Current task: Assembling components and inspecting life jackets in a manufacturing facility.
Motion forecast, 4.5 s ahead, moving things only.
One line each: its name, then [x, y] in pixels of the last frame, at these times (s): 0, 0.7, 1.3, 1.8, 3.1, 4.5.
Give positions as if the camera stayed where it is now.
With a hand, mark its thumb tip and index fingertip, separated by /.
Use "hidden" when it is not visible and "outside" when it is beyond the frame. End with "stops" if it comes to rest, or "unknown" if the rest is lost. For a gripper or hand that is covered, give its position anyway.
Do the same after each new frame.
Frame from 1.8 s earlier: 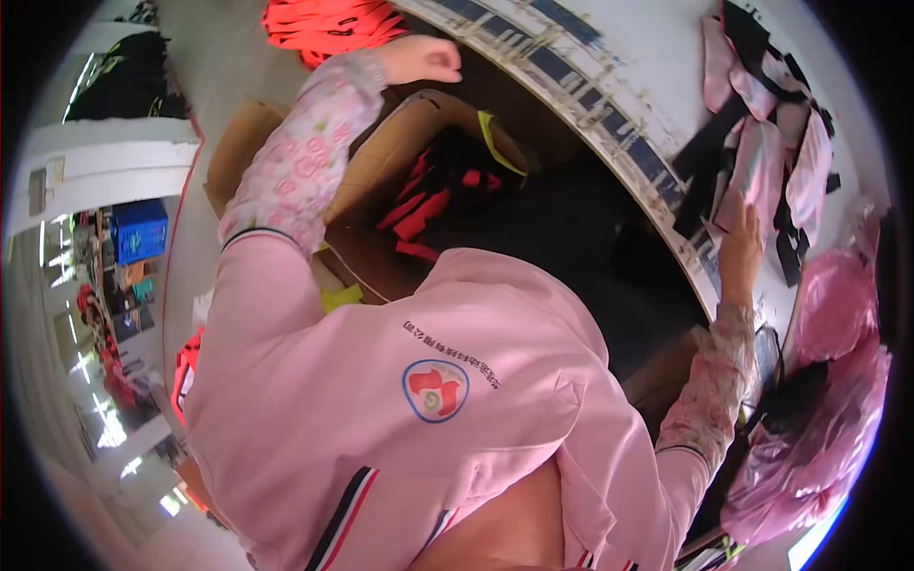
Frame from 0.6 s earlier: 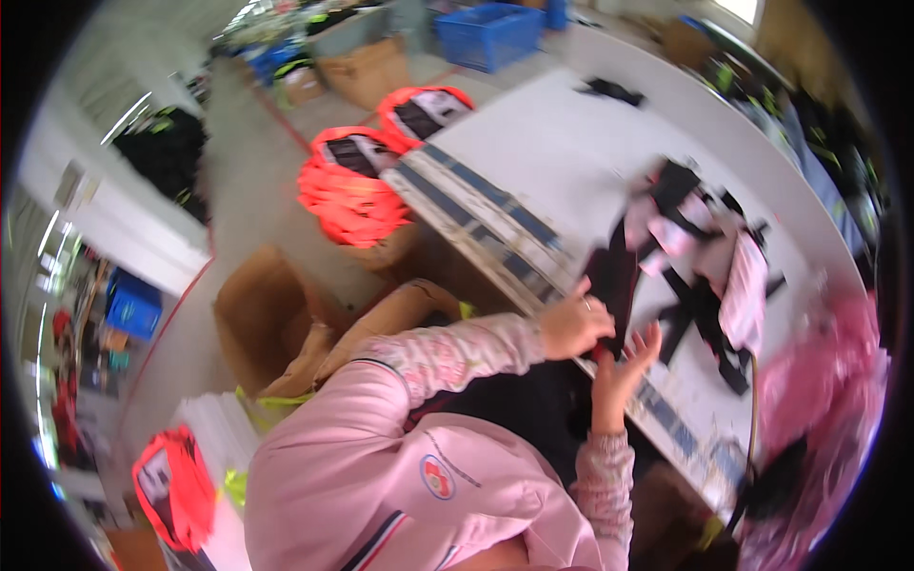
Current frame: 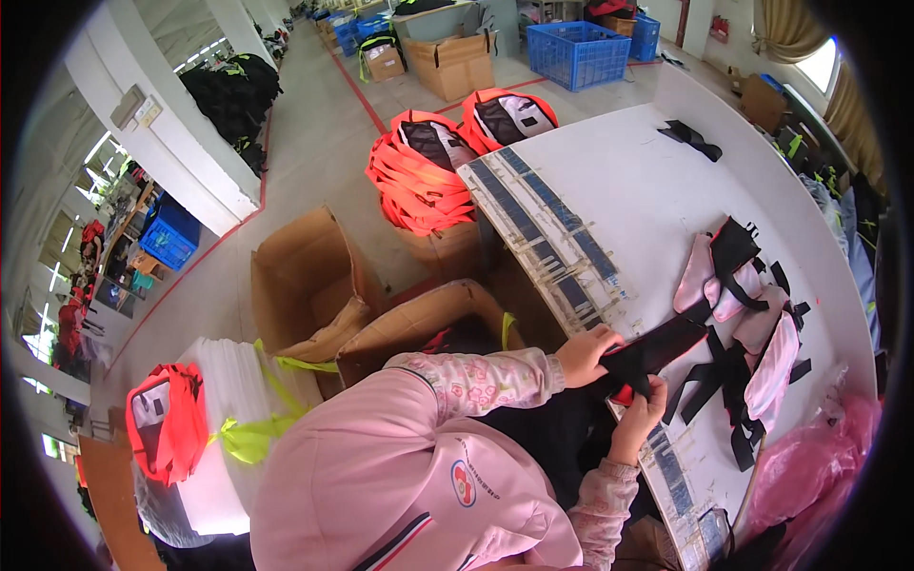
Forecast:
black and orange padded strap with pink lining: [660, 347] [651, 380] [648, 350] [632, 330] [636, 366] [606, 335]
left hand: [609, 363]/[621, 343] [627, 372]/[642, 382] [625, 358]/[635, 361] [616, 340]/[632, 359] [633, 331]/[650, 349] [644, 331]/[629, 325]
right hand: [635, 393]/[639, 382] [658, 404]/[662, 407] [656, 393]/[664, 403] [669, 391]/[666, 403] [697, 391]/[682, 384] [602, 374]/[639, 370]

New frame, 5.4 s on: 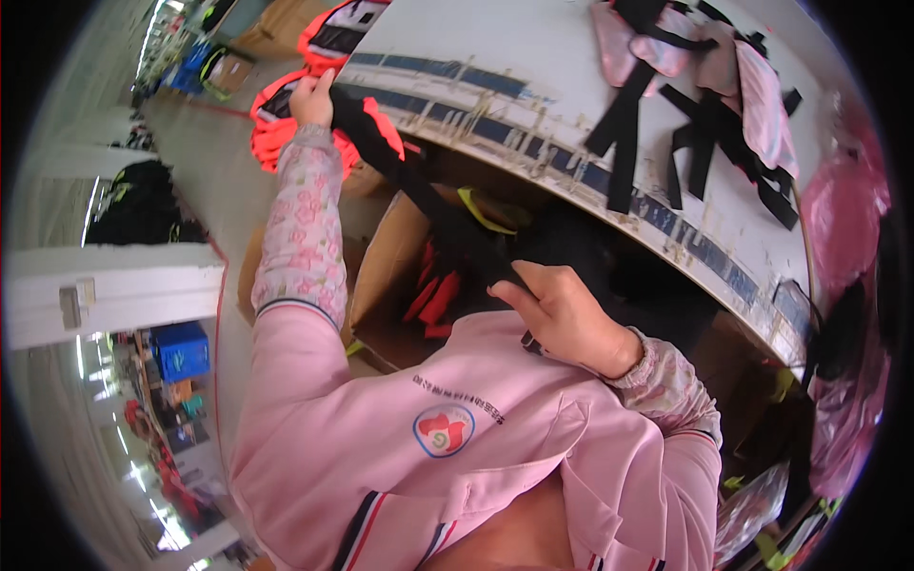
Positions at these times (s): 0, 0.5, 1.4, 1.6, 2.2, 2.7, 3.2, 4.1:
black and orange padded strap with pink lining: [368, 131] [367, 168] [412, 267] hidden hidden hidden hidden hidden
black and orange padded strap with pink lining: [640, 13] [640, 13] [640, 13] [640, 13] [640, 13] [613, 9] [600, 3] [624, 140]
black and orange padded strap with pink lining: [614, 49] [614, 49] [614, 49] [614, 49] [641, 100] [663, 74] stops
left hand: [330, 70]/[324, 85] [336, 131]/[337, 127] [359, 237]/[354, 229] [389, 197]/[390, 188] [627, 62]/[626, 32] [592, 42]/[586, 33] outside [610, 225]/[627, 180]
right hand: [503, 290]/[527, 294] [505, 261]/[519, 255] [604, 110]/[625, 79] [613, 111]/[624, 78] [656, 183]/[666, 158] [639, 166]/[648, 138] [645, 130]/[667, 106] [632, 227]/[651, 186]

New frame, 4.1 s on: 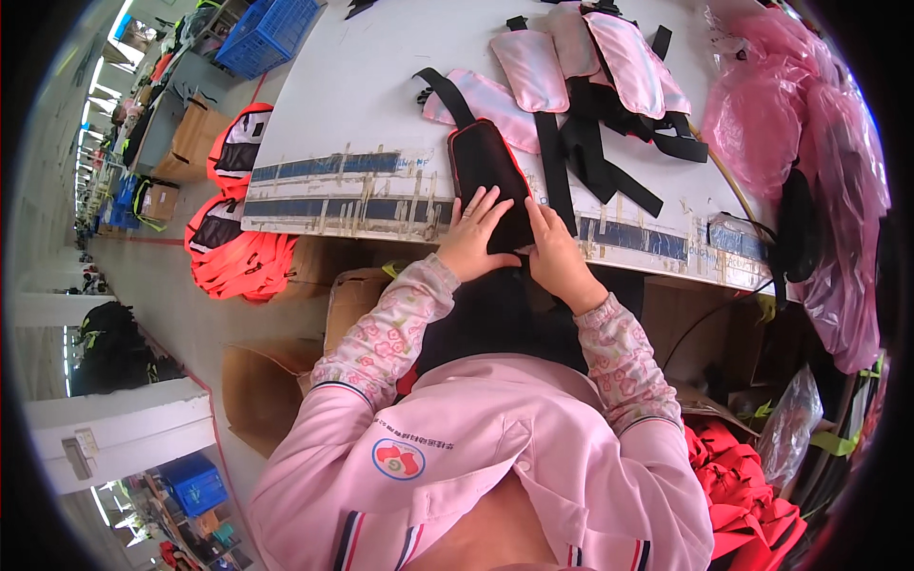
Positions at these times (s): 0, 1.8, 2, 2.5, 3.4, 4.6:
black and orange padded strap with pink lining: [488, 174] [488, 191] [484, 179] [501, 191] [483, 203] [481, 206]
left hand: [513, 253]/[511, 206] [477, 222]/[485, 208] [463, 203]/[497, 205] [486, 206]/[515, 207] [445, 186]/[465, 186] [465, 178]/[489, 179]
right hand: [532, 246]/[534, 201] [542, 190]/[524, 191] [540, 191]/[532, 188] [590, 186]/[570, 178] [580, 178]/[554, 175] [476, 237]/[499, 188]

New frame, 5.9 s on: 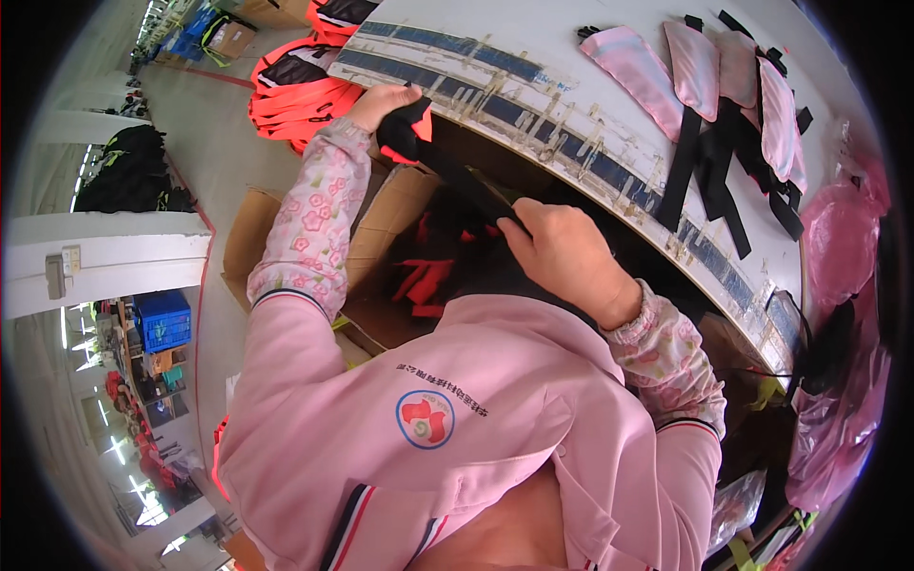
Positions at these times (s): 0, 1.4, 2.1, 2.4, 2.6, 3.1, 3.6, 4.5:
black and orange padded strap with pink lining: [636, 77] [635, 74] [632, 116] [627, 117] [627, 116] [638, 126] [640, 145] [656, 163]
left hand: [418, 90]/[417, 110] [427, 137]/[425, 132] [606, 140]/[594, 110] [594, 181]/[599, 141] [600, 182]/[604, 148] [610, 164]/[605, 157] [579, 151]/[587, 147] [601, 130]/[616, 139]
right hand: [508, 227]/[531, 233] [652, 126]/[654, 113] [711, 131]/[710, 113] [617, 195]/[625, 170] [617, 183]/[625, 173] [640, 173]/[651, 159] [644, 186]/[650, 158] [677, 181]/[659, 147]

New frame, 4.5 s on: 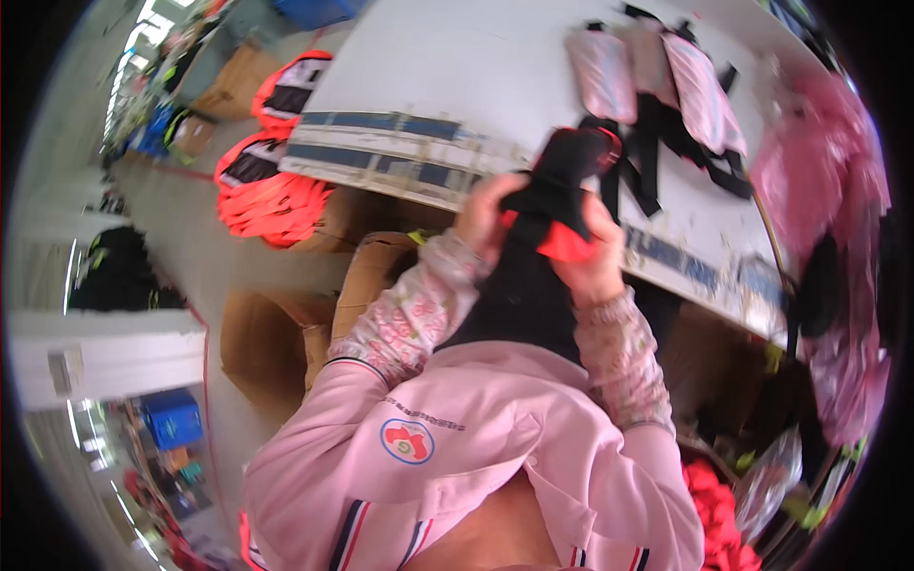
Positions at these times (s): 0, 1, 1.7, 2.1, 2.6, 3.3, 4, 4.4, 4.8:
black and orange padded strap with pink lining: [557, 197] [553, 190] [552, 193] [542, 192] [431, 123] [312, 262] hidden hidden hidden
black and orange padded strap with pink lining: [603, 76] [603, 76] [603, 76] [603, 76] [603, 76] [603, 76] [597, 101] [577, 158] [558, 178]
left hand: [516, 178]/[532, 181] [500, 160]/[540, 156] [535, 180]/[535, 186] [535, 168]/[531, 181] [407, 77]/[395, 90] [303, 211]/[289, 216] [488, 190]/[485, 146] [574, 169]/[573, 148] [548, 245]/[554, 210]
right hand: [592, 203]/[569, 177] [604, 188]/[591, 179] [536, 220]/[572, 199] [522, 218]/[560, 199] [474, 201]/[477, 219] [565, 173]/[573, 160] [596, 133]/[600, 119] [680, 82]/[651, 66] [568, 254]/[574, 226]

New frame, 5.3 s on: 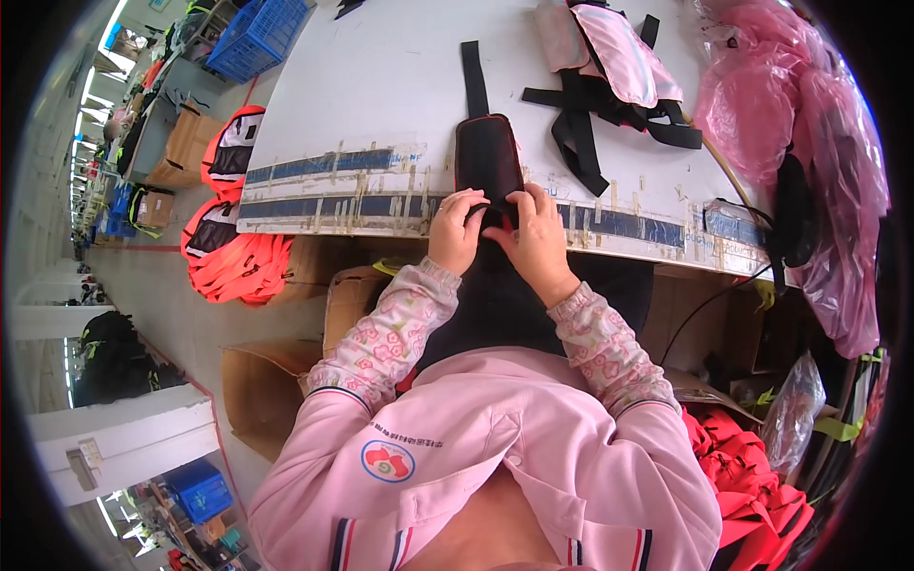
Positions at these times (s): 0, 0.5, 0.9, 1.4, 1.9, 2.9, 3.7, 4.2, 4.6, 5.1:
black and orange padded strap with pink lining: [488, 168] [522, 179] [488, 196] [509, 180] [501, 201] [491, 198] [378, 166] [276, 277] hidden hidden
left hand: [482, 212]/[484, 201] [475, 210]/[474, 199] [469, 198]/[499, 193] [464, 191]/[490, 190] [445, 191]/[486, 191] [481, 194]/[478, 189] [360, 124]/[345, 139] [242, 238]/[234, 255] [326, 336]/[321, 337] [381, 223]/[378, 209]
right hand: [508, 213]/[517, 205] [517, 206]/[518, 204] [533, 199]/[539, 198] [549, 169]/[528, 169] [547, 187]/[541, 198] [483, 238]/[508, 202] [439, 262]/[453, 272] [440, 310]/[434, 289] [598, 91]/[623, 61] [640, 86]/[642, 72]

